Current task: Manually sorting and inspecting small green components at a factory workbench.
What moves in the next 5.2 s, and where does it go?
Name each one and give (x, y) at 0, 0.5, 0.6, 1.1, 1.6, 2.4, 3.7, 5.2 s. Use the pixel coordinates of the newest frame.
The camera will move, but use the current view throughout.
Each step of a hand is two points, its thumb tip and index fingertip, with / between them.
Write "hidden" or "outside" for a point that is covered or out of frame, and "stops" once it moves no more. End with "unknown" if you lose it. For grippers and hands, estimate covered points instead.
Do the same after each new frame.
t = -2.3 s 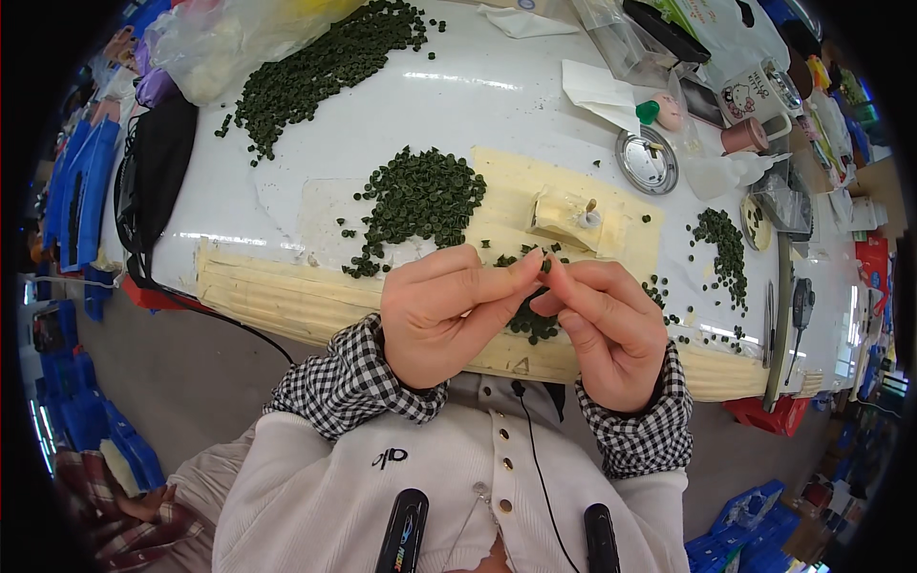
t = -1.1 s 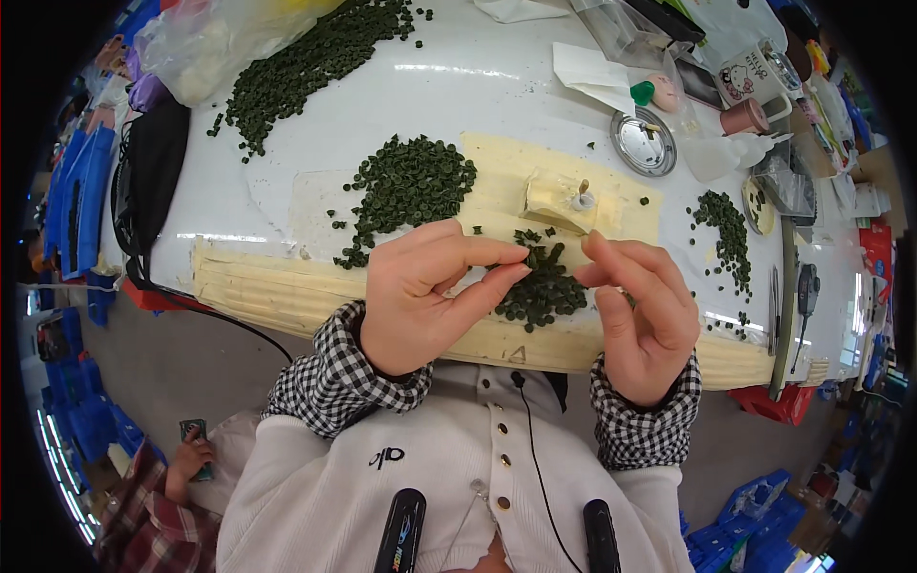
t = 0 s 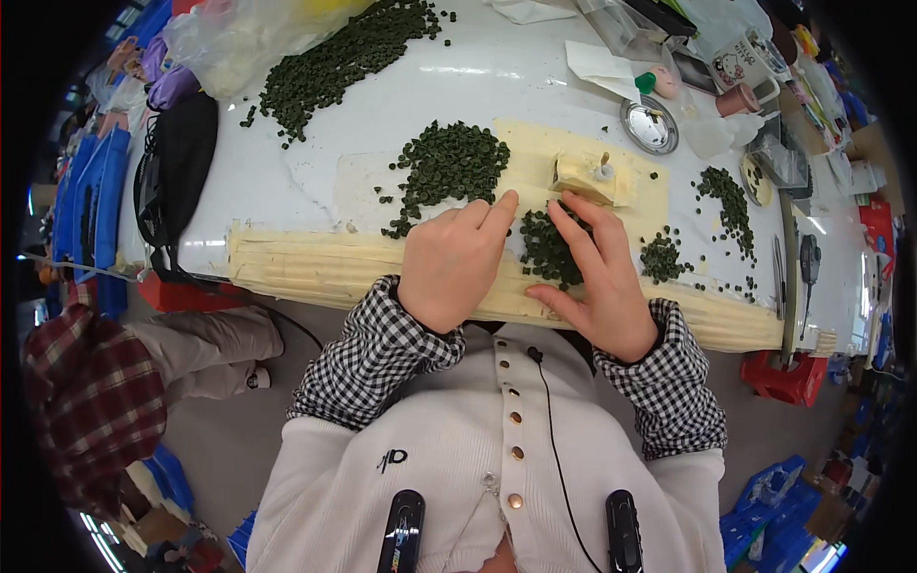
handful of green components: (550, 246) (532, 245) (534, 247) (535, 252) (526, 256) (550, 234) hidden hidden
left hand: (499, 225)/(512, 196) (492, 245)/(501, 225) (496, 256)/(510, 237) (465, 221)/(478, 206) (435, 221)/(446, 204) (381, 204)/(391, 187) (323, 160)/(333, 146) (501, 250)/(505, 230)
right hand: (538, 291)/(555, 204) (508, 282)/(514, 207) (505, 276)/(507, 214) (515, 267)/(521, 249) (508, 260)/(521, 243) (520, 219)/(539, 222) (326, 22)/(369, 28) (527, 274)/(561, 211)

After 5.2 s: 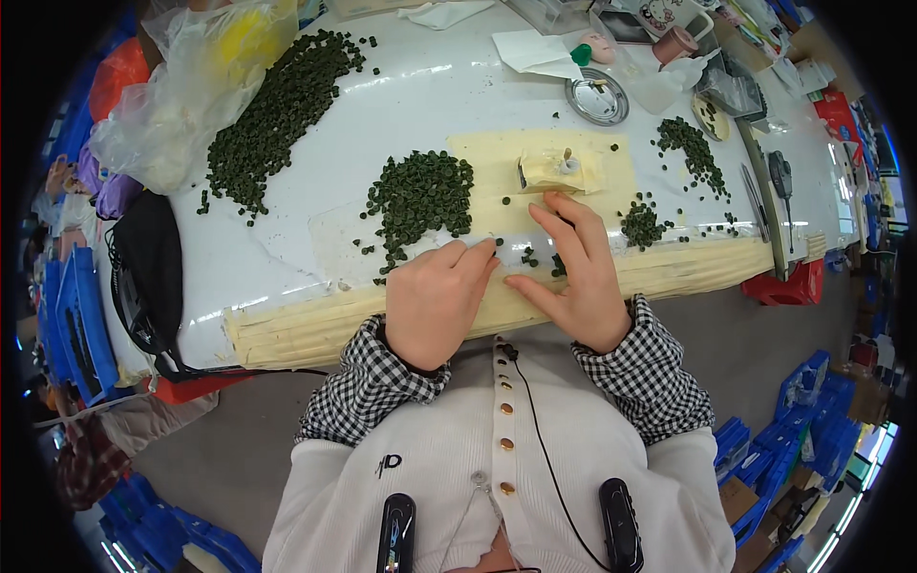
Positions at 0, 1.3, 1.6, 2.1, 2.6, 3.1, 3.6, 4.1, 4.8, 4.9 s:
left hand: (491, 263)/(490, 244) (420, 257)/(420, 234) (419, 256)/(420, 235) (407, 259)/(405, 239) (304, 230)/(308, 215) (290, 230)/(302, 218) (288, 228)/(299, 217) (282, 239)/(291, 222) (295, 242)/(294, 218) (288, 247)/(293, 228)
right hand: (521, 277)/(538, 211) (526, 231)/(536, 222) (524, 235)/(535, 230) (512, 246)/(535, 247) (384, 131)/(422, 129) (214, 122)/(241, 103) (215, 122)/(237, 103) (533, 192)/(573, 183) (490, 248)/(475, 242) (386, 173)/(378, 171)

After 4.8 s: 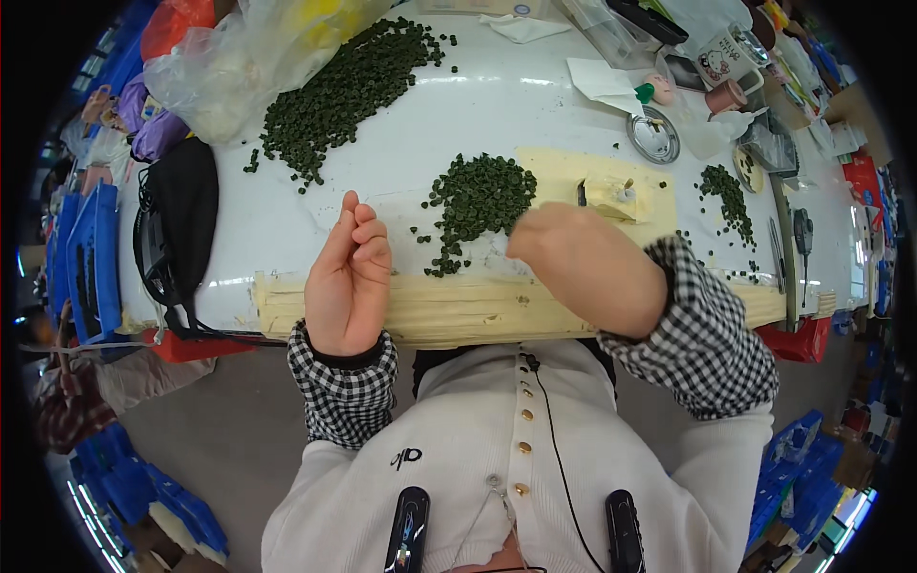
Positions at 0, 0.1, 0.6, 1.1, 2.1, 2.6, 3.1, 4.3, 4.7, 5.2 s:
small green component: hidden hidden hidden (513, 212) (595, 241) (600, 248) (606, 248) (451, 157) (393, 169) (428, 187)
left hand: (348, 220)/(351, 195) (341, 223)/(351, 204) (381, 221)/(406, 212) (495, 212)/(519, 195) (581, 243)/(587, 233) (595, 257)/(591, 239) (598, 253)/(599, 238) (436, 169)/(452, 148) (379, 184)/(398, 164) (409, 195)/(431, 180)
right hand: (539, 258)/(525, 251) (452, 169)/(443, 166) (610, 188)/(595, 164) (705, 239)/(712, 245) (620, 259)/(612, 232) (606, 260)/(605, 232) (607, 259)/(611, 232) (578, 257)/(581, 240) (561, 259)/(564, 246) (515, 235)/(522, 231)

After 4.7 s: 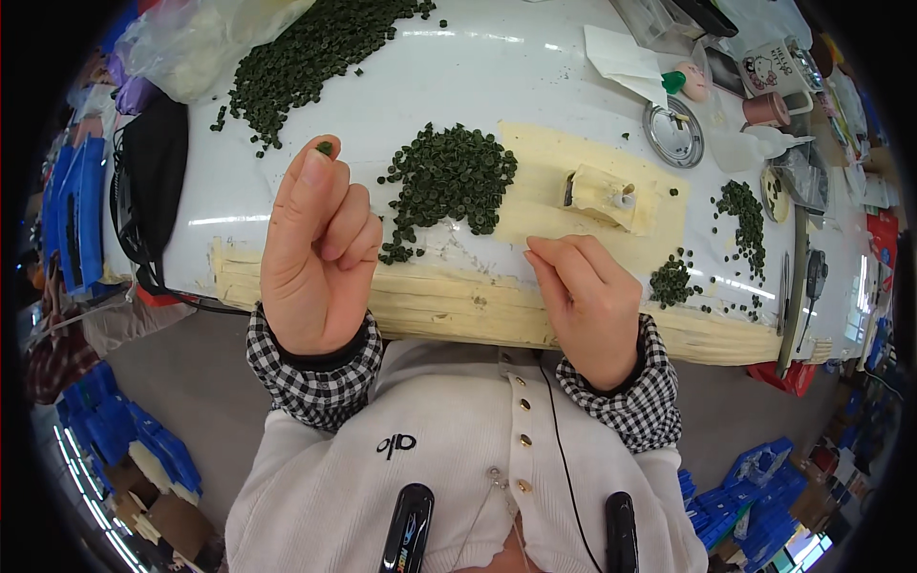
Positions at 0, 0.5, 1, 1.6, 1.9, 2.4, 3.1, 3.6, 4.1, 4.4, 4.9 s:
small green component: (325, 148) (370, 168) (372, 171) (388, 177) (387, 180) (392, 181) (528, 256) (553, 262) stops
small green component: hidden hidden (523, 265) (523, 265) (523, 265) (540, 254) (559, 263) (573, 264) (567, 263) stops
left hand: (308, 166)/(331, 142) (346, 178)/(374, 160) (349, 180)/(378, 166) (364, 183)/(395, 174) (361, 184)/(388, 176) (370, 186)/(396, 178) (510, 264)/(519, 242) (537, 274)/(543, 248) stops
right hand: (536, 260)/(541, 247) (486, 224)/(494, 221) (525, 244)/(529, 236) (558, 268)/(562, 259) (543, 277)/(546, 268) (547, 267)/(553, 255) (562, 271)/(556, 248) (585, 267)/(564, 248) (578, 264)/(558, 251) stops

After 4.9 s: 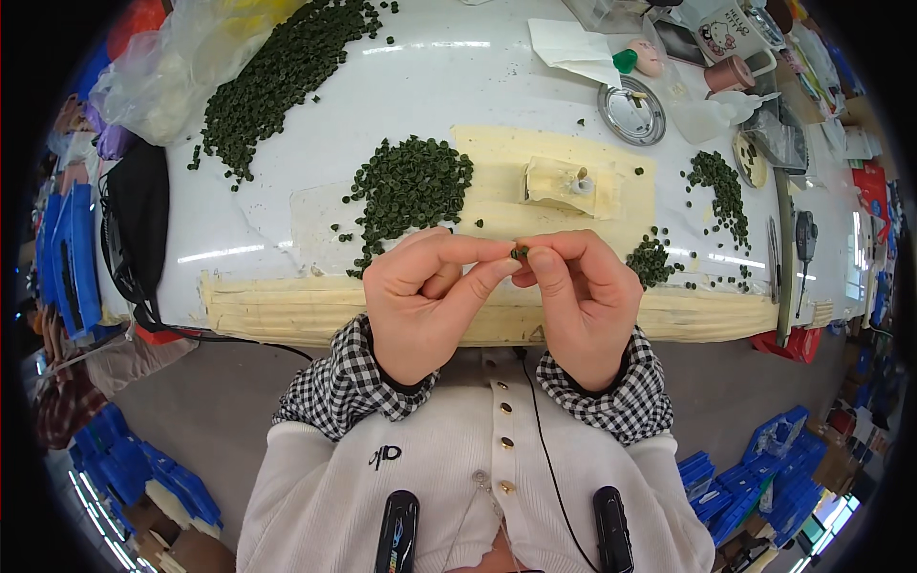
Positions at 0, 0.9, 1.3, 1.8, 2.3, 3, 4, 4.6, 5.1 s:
small green component: (516, 254) (509, 236) (520, 239) (522, 242) (528, 241) (523, 239) (531, 253) (523, 244) (520, 238)
small green component: (523, 252) (513, 235) (524, 238) (525, 242) (531, 241) (527, 239) (534, 252) (527, 243) (524, 237)
thin glue applicator needle: (583, 173) (583, 173) (583, 173) (583, 173) (583, 173) (574, 169) (560, 241) (584, 174) (588, 171)
left hand: (502, 271)/(500, 247) (495, 253)/(495, 228) (496, 257)/(500, 231) (499, 256)/(508, 233) (506, 259)/(511, 232) (496, 257)/(503, 231) (503, 268)/(514, 241) (505, 262)/(507, 233) (503, 255)/(503, 229)
right hand: (534, 253)/(525, 247) (522, 267)/(524, 231) (529, 267)/(532, 229) (533, 268)/(531, 233) (539, 270)/(537, 234) (592, 179)/(598, 158) (577, 222)/(581, 212) (595, 176)/(611, 172) (548, 272)/(538, 234)

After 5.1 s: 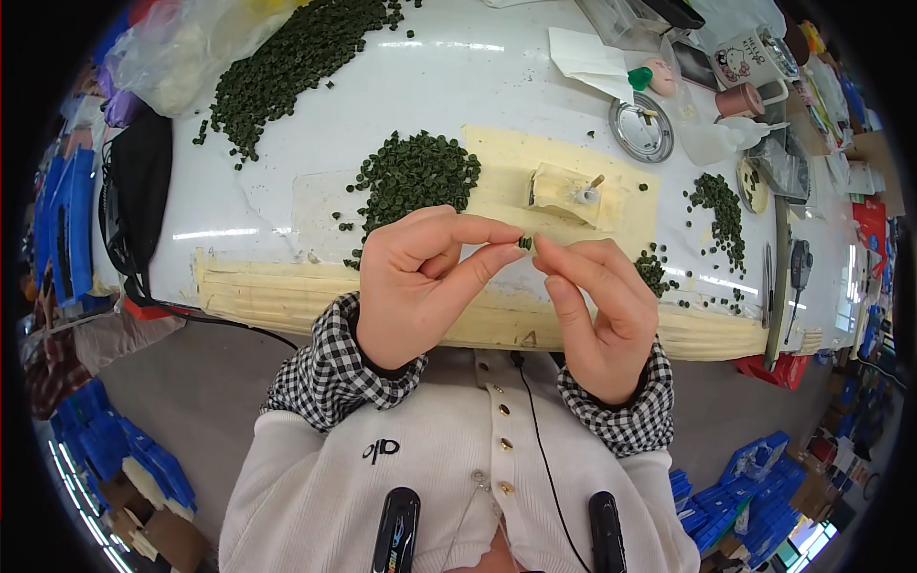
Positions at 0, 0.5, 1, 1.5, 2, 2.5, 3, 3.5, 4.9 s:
small green component: (523, 242) (526, 251) (531, 251) (531, 254) (533, 252) (533, 254) (532, 254) (528, 259) (540, 256)
small green component: (527, 242) (528, 251) (534, 251) (534, 254) (536, 252) (536, 254) (534, 254) (531, 259) (543, 256)
left hand: (505, 258)/(507, 232) (504, 264)/(512, 244) (508, 265)/(515, 239) (509, 266)/(516, 242) (510, 263)/(518, 244) (509, 267)/(516, 241) (507, 266)/(515, 239) (509, 271)/(514, 251) (508, 268)/(520, 242)
right hand: (548, 279)/(542, 240) (541, 285)/(533, 249) (550, 283)/(541, 246) (548, 288)/(539, 251) (548, 289)/(537, 252) (553, 290)/(543, 251) (550, 292)/(541, 250) (543, 294)/(535, 260) (555, 290)/(550, 249)

